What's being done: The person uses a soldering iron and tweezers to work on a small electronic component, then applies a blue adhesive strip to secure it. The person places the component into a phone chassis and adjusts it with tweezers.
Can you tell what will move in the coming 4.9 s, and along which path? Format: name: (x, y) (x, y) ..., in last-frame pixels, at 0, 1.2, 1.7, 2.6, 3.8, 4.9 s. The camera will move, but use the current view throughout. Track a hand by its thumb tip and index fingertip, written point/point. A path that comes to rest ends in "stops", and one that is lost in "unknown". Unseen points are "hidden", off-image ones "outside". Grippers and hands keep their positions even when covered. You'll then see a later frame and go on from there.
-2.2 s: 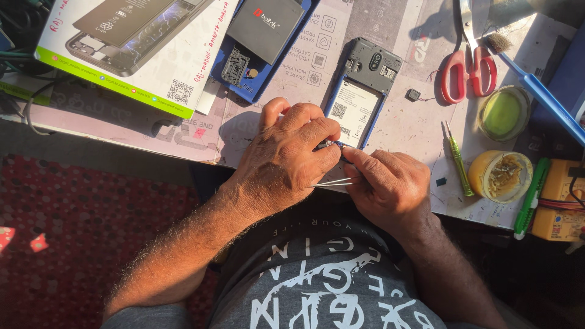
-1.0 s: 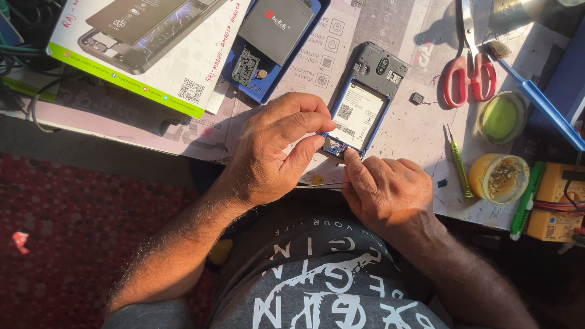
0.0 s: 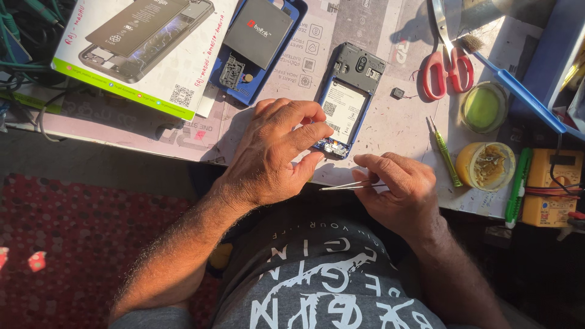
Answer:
metal tweezers: (370, 185) (366, 186) (390, 174) (354, 177) (348, 176) (349, 173)
left hand: (320, 161)/(329, 135) (324, 158)/(329, 151) (306, 140)/(315, 114) (315, 146)/(318, 133) (318, 148)/(316, 132) (320, 145)/(314, 133)
right hand: (356, 172)/(357, 158) (353, 174)/(356, 154) (363, 155)/(366, 144) (335, 162)/(341, 138) (333, 157)/(342, 145) (335, 157)/(342, 144)

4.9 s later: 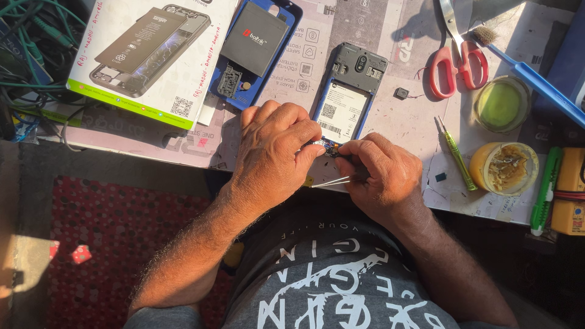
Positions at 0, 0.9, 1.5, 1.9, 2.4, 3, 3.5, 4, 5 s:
metal tweezers: (353, 179) (355, 178) (355, 176) (355, 176) (355, 175) (375, 183) (399, 155) (417, 144) (417, 144)
small blue circuit board: (329, 146) (331, 147) (329, 147) (329, 146) (330, 147) (331, 145) (331, 145) (340, 148) (360, 157)
left hand: (324, 151)/(316, 140) (317, 146)/(316, 139) (318, 143)/(318, 138) (318, 142)/(316, 138) (319, 143)/(318, 140) (321, 132)/(321, 102) (335, 116)/(317, 87) (354, 139)/(328, 73) (344, 116)/(337, 98)
right hand: (340, 163)/(345, 150) (339, 162)/(347, 150) (341, 160)/(346, 150) (341, 160)/(347, 150) (340, 160)/(349, 152) (347, 165)/(369, 140) (397, 165)/(408, 156) (374, 147)/(373, 139) (363, 181)/(379, 122)

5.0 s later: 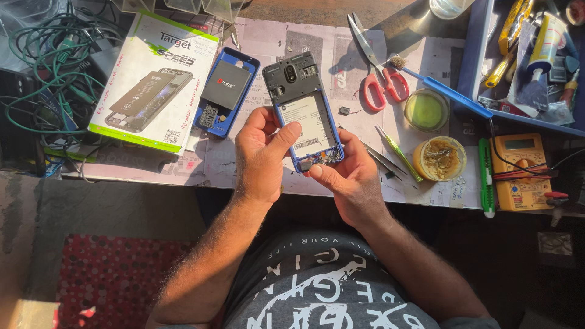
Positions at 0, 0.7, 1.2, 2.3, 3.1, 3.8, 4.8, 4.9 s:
opened blue phone chassis: (303, 112) (291, 115) (295, 113) (309, 116) (306, 117) (291, 151) (293, 169) (295, 161)
small blue circuit board: (319, 160) (309, 163) (311, 161) (312, 168) (313, 169) (327, 183) (328, 176) (322, 176)
left hand: (295, 125)/(289, 116) (291, 141)/(277, 115) (307, 155)/(263, 97) (313, 161)/(306, 122) (314, 162)/(313, 140) (283, 172)/(282, 140) (308, 162)/(311, 156) (312, 158)/(318, 153)
right hand: (316, 169)/(324, 130) (325, 163)/(316, 143) (325, 164)/(319, 141) (342, 169)/(326, 148) (337, 168)/(326, 153) (346, 169)/(337, 164) (333, 175)/(326, 158) (333, 178)/(328, 157)

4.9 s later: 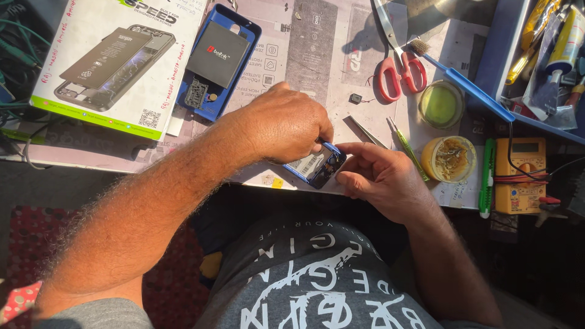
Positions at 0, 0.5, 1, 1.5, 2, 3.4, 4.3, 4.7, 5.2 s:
opened blue phone chassis: (300, 155) (298, 145) (305, 116) (307, 115) (309, 111) (304, 113) stops
metal tweezers: (377, 142) (377, 142) (377, 142) (377, 142) (377, 142) (350, 148) (344, 147) stops
small blue circuit board: (327, 169) (319, 168) (311, 163) hidden hidden hidden hidden hidden hidden
left hand: (320, 153)/(326, 145) (314, 136)/(327, 146) (330, 131)/(341, 129) (329, 175)/(324, 157) (308, 162)/(316, 161) (306, 168)/(310, 165) (305, 165)/(306, 165) (305, 166)/(306, 164) (302, 170)/(310, 166)
right hand: (342, 176)/(336, 149) (363, 167)/(368, 149) (335, 170)/(338, 161) (340, 162)/(342, 149) (341, 163)/(341, 150) (326, 163)/(331, 154) (322, 162)/(327, 153) stops

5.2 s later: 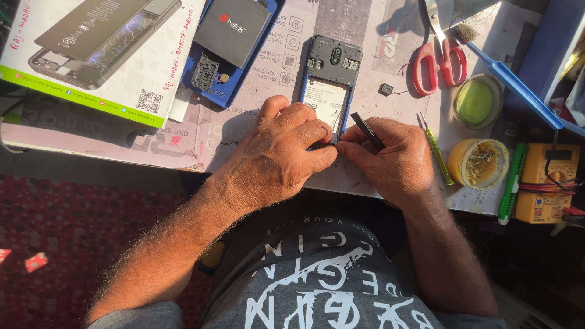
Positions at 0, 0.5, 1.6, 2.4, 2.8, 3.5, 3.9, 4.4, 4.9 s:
metal tweezers: (374, 139) (405, 133) (418, 159) (409, 161) (400, 190) (391, 191) (383, 195) (380, 196) (378, 196)
right hand: (342, 148)/(346, 142) (384, 131)/(369, 142) (425, 162)/(398, 153) (394, 170)/(399, 154) (379, 187)/(390, 181) (374, 186)/(380, 182) (368, 187)/(373, 186) (366, 186)/(369, 188) (366, 187)/(368, 189)

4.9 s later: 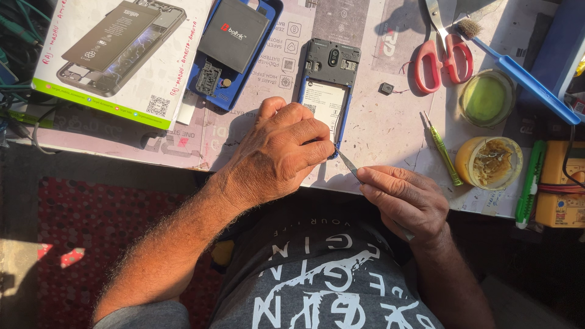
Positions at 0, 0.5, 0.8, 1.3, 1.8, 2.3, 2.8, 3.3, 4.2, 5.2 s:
metal tweezers: (375, 194) (374, 194) (373, 191) (411, 181) (412, 179) (419, 177) (404, 176) (400, 180) (384, 185) (377, 193)
right hand: (364, 184)/(366, 186) (363, 185)/(365, 186) (365, 184)/(371, 183) (390, 179)/(406, 172) (394, 178)/(408, 166) (407, 181)/(415, 169) (384, 174)/(400, 167) (378, 178)/(394, 170) (367, 177)/(375, 180) (362, 182)/(367, 184)

